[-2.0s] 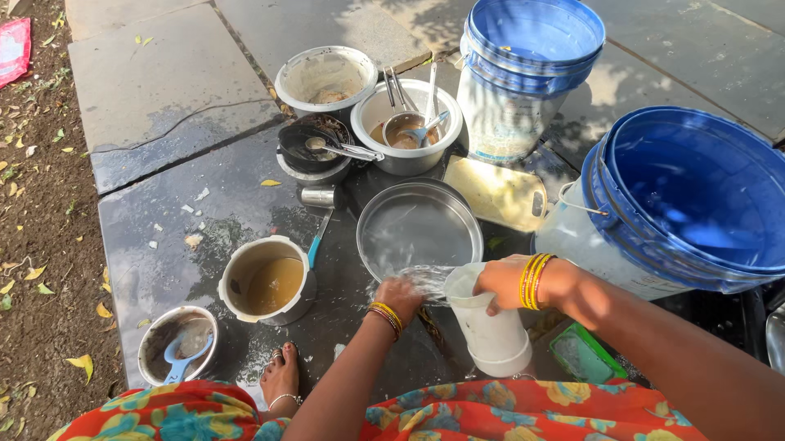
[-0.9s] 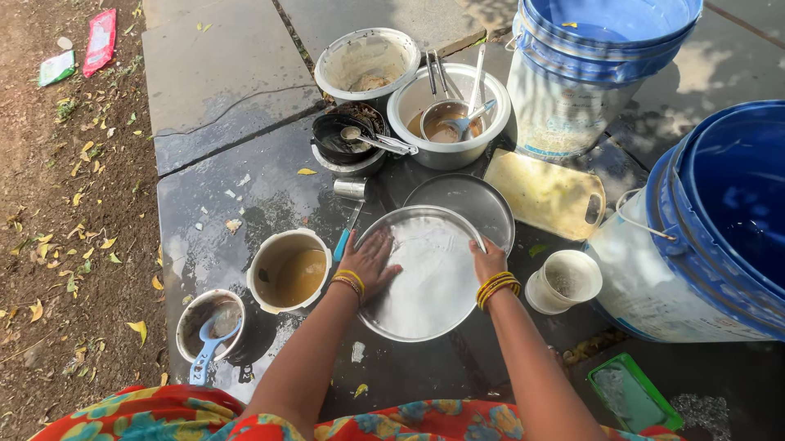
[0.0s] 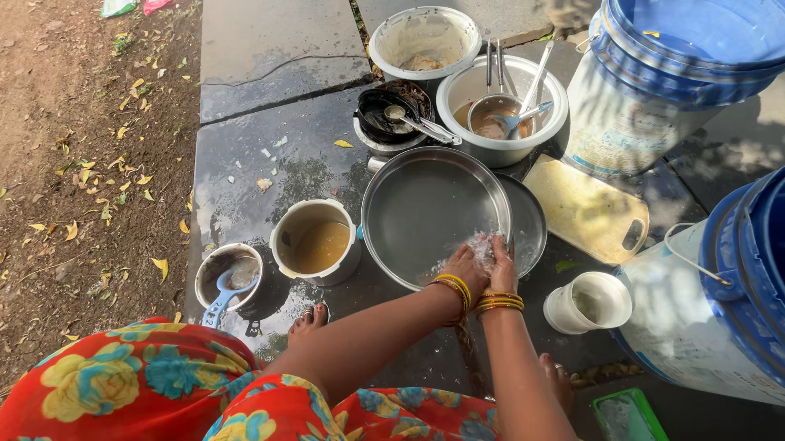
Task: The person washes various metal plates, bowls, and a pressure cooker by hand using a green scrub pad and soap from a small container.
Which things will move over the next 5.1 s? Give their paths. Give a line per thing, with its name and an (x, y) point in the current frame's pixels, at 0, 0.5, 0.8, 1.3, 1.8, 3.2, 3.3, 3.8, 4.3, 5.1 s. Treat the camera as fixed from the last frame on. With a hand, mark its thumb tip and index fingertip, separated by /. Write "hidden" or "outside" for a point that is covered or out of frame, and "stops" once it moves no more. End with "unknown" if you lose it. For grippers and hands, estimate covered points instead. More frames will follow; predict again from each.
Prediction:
deep round steel plate: (435, 219) (465, 226) (410, 253) (408, 254) (479, 229) (434, 236) (438, 235) (446, 220) (432, 260) (467, 221)
left hand: (480, 300)/(502, 265) (471, 316)/(480, 279) (424, 237)/(407, 200) (425, 243)/(409, 205) (416, 259)/(429, 258) (388, 181)/(394, 196) (392, 183)/(399, 201) (380, 188)/(387, 185) (392, 233)/(402, 196) (409, 222)/(458, 206)
right hand: (503, 236)/(497, 230) (532, 224)/(532, 210) (470, 233)/(469, 222) (468, 234)/(468, 224) (539, 238)/(529, 230) (571, 213)/(562, 219) (519, 198)/(501, 196) (560, 211)/(535, 224) (621, 294)/(612, 274) (511, 209)/(513, 177)

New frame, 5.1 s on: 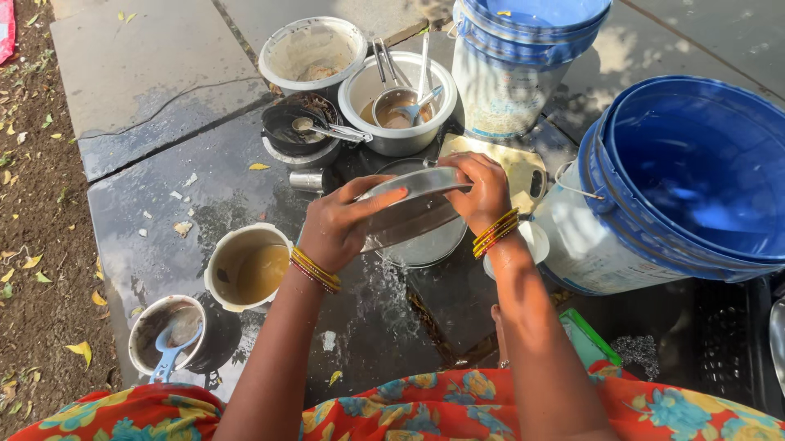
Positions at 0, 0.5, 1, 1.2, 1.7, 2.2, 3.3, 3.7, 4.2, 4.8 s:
deep round steel plate: (411, 206) (751, 111) hidden hidden hidden hidden hidden hidden hidden hidden
steel lid with a white knob: (423, 243) (423, 243) (423, 243) (423, 243) (423, 243) (423, 243) (431, 220) (381, 241) (402, 203) (371, 210)
left hand: (361, 217)/(401, 192) (337, 211)/(329, 187) (304, 253)/(304, 243) (316, 260)/(317, 254) (336, 270)/(338, 264) (348, 292)/(349, 286) (397, 269)/(398, 249) (397, 220)/(380, 195) (439, 289)/(447, 234) (421, 276)/(424, 241)
right hand: (445, 189)/(440, 160) (567, 222)/(573, 207) (502, 313)/(503, 324) (501, 308)/(502, 320) (552, 288)/(559, 291) (460, 214)/(464, 203) (479, 229)/(485, 218) (427, 229)/(432, 220) (448, 202)/(450, 191) (423, 213)/(416, 204)

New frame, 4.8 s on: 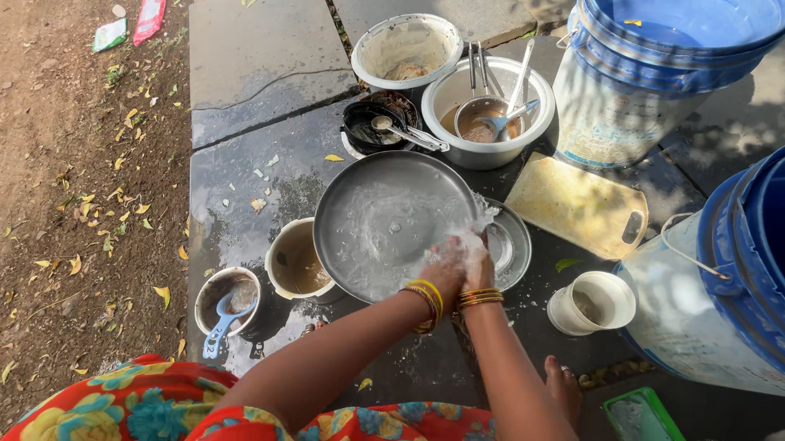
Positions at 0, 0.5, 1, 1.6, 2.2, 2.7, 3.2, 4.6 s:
steel lid with a white knob: (396, 228) (428, 238) (383, 240) (387, 242) (432, 216) (437, 92) (423, 208) (457, 298)
left hand: (454, 299)/(465, 261) (437, 314)/(485, 296) (453, 310)/(454, 278) (433, 212)/(421, 179) (381, 248)/(410, 244) (413, 114)/(414, 92) (384, 201)/(386, 201) (442, 305)/(439, 276)
right hand: (466, 231)/(463, 219) (505, 222)/(498, 207) (463, 232)/(462, 216) (462, 213)/(462, 196) (504, 199)/(499, 186) (527, 203)/(524, 199) (390, 244)/(401, 211) (399, 231)/(412, 239)

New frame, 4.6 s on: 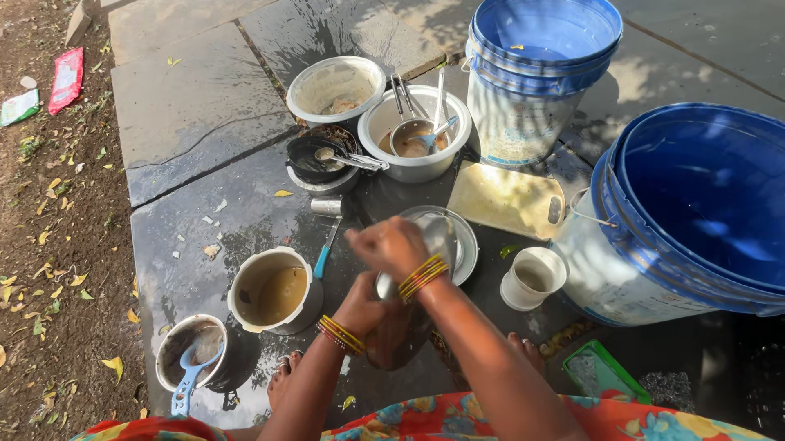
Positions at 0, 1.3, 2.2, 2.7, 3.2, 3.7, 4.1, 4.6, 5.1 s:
white plastic mug: (532, 278) (532, 278) (549, 294) (474, 295) (527, 310) (576, 346) (515, 323) (576, 343) (537, 337)
steel lid with a white knob: (415, 288) (368, 229) (383, 258) (410, 286) (400, 268) (400, 240) (448, 240) (402, 247) (409, 251)
left hand: (403, 298)/(396, 274) (344, 251)/(343, 231) (330, 272)/(336, 260) (350, 292)/(362, 276) (358, 275)/(363, 269) (362, 251)/(363, 238) (443, 305)/(454, 299) (380, 248)/(377, 238) (375, 238)/(366, 242)
right hand: (356, 239)/(367, 245) (345, 253)/(354, 216) (548, 297)/(558, 286) (484, 313)/(486, 291) (516, 320)/(520, 300) (551, 353)/(551, 331) (524, 349)/(532, 331) (541, 349)/(547, 325) (527, 352)/(534, 333)

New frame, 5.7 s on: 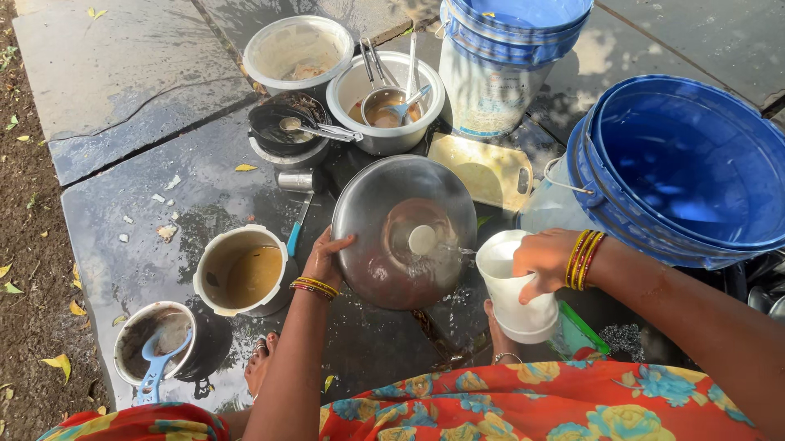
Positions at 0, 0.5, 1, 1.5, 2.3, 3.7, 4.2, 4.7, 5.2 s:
white plastic mug: (518, 287) (524, 283) (501, 264) (510, 257) stops
steel lid with a white knob: (405, 233) (417, 213) (429, 197) (435, 170) outside hidden hidden hidden hidden
small steel plate: hidden hidden hidden hidden (403, 220) (403, 220) (403, 220) (422, 215) (393, 226)
left hand: (352, 236)/(353, 220) (417, 277)/(431, 264) (424, 268)/(444, 256) (405, 221)/(399, 201) (380, 211)/(377, 201) (287, 236)/(282, 230) (323, 265)/(325, 260) (345, 277)/(349, 273) (396, 249)/(381, 226)
right hand: (520, 302)/(529, 280) (498, 295)/(503, 275) (523, 276)/(520, 269) (438, 221)/(433, 222) outside (575, 68)/(583, 56) (415, 259)/(414, 246) (422, 254)/(422, 251) (403, 215)/(392, 215)

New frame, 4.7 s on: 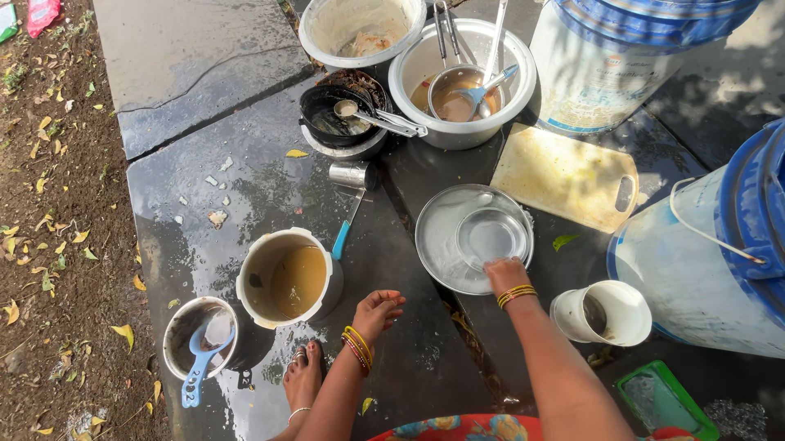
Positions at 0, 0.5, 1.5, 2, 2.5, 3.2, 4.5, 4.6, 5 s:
white plastic mug: (600, 315) (600, 315) (600, 315) (600, 315) (600, 315) (600, 315) (615, 323) (625, 331) (560, 400)
small steel plate: (492, 238) (452, 289) (506, 340) (464, 337) (461, 301) (483, 312) (418, 274) (406, 256) (451, 296)
left hand: (392, 301)/(397, 296) (454, 294)/(438, 261) (493, 340)/(495, 326) (488, 329)/(492, 309) (418, 272)/(446, 263) (434, 317)/(451, 291) (410, 260)/(408, 248) (416, 270)/(414, 250) (454, 324)/(481, 304)
right hand: (486, 276)/(486, 272) (468, 260)/(453, 258) (506, 231)/(492, 237) (472, 251)/(464, 252) (487, 252)/(487, 229) (478, 251)/(476, 249) (604, 313)/(615, 299) (601, 301)/(604, 281) (501, 366)/(496, 322)

